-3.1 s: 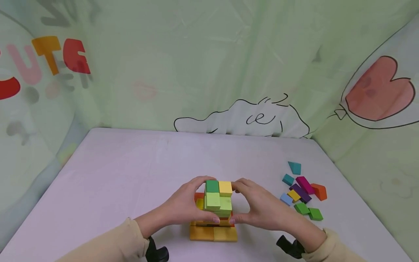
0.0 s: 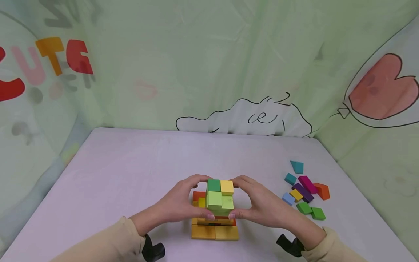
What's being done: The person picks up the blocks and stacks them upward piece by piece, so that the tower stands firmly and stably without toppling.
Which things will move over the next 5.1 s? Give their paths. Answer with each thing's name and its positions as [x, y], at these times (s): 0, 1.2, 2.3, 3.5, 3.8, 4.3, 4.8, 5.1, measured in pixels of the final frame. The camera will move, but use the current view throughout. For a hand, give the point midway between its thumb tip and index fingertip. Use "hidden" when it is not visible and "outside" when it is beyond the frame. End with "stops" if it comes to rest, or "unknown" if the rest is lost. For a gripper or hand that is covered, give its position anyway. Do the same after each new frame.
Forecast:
light blue block: [289, 199] [289, 199] hidden [288, 199] [280, 203] [276, 211] [269, 202] [245, 204]
right hand: [234, 199] [223, 195] [237, 189] [297, 199] [291, 206] [286, 211] [280, 205] [256, 207]

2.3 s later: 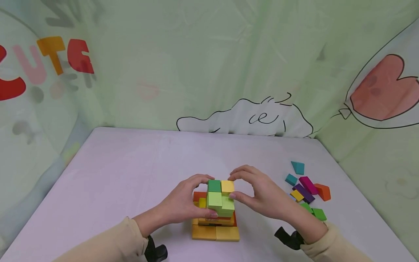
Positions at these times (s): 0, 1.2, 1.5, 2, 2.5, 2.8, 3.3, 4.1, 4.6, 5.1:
light blue block: hidden [289, 200] [281, 204] [276, 212] [270, 202] [245, 204] [232, 203] [229, 201] stops
right hand: [238, 189] [298, 200] [291, 206] [287, 212] [280, 206] [257, 208] [244, 205] [242, 203] [241, 203] [243, 199]

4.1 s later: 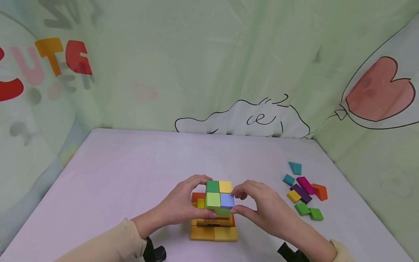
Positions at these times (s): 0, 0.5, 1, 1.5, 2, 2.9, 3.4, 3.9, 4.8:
golden yellow block: [293, 196] [293, 196] [293, 196] [293, 196] [285, 198] [275, 200] [272, 199] [265, 184] [214, 183]
right hand: [241, 203] [239, 204] [242, 199] [238, 195] [265, 177] [285, 198] [282, 202] [276, 188] [226, 186]

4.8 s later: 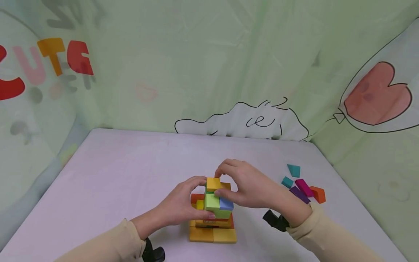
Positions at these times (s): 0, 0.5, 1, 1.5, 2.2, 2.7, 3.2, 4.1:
green block: [302, 212] [302, 212] [302, 212] [301, 212] [288, 211] [269, 187] [229, 183] [227, 186]
right hand: [226, 187] [226, 188] [261, 172] [308, 208] [295, 213] [279, 193] [241, 186] [239, 188]

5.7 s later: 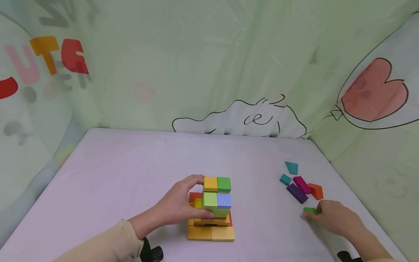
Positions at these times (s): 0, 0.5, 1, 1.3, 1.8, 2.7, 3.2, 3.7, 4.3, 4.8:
green block: hidden [292, 213] [284, 211] [281, 212] [270, 202] [212, 198] stops

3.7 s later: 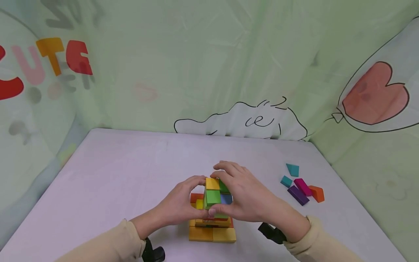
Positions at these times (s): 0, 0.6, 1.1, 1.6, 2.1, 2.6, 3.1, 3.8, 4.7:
teal square block: [286, 181] [286, 181] [286, 181] [286, 181] [285, 184] [273, 187] [262, 180] [228, 199] [227, 198]
right hand: [220, 194] [215, 194] [220, 188] [238, 177] [292, 172] [284, 189] [273, 184] [241, 203] [239, 208]

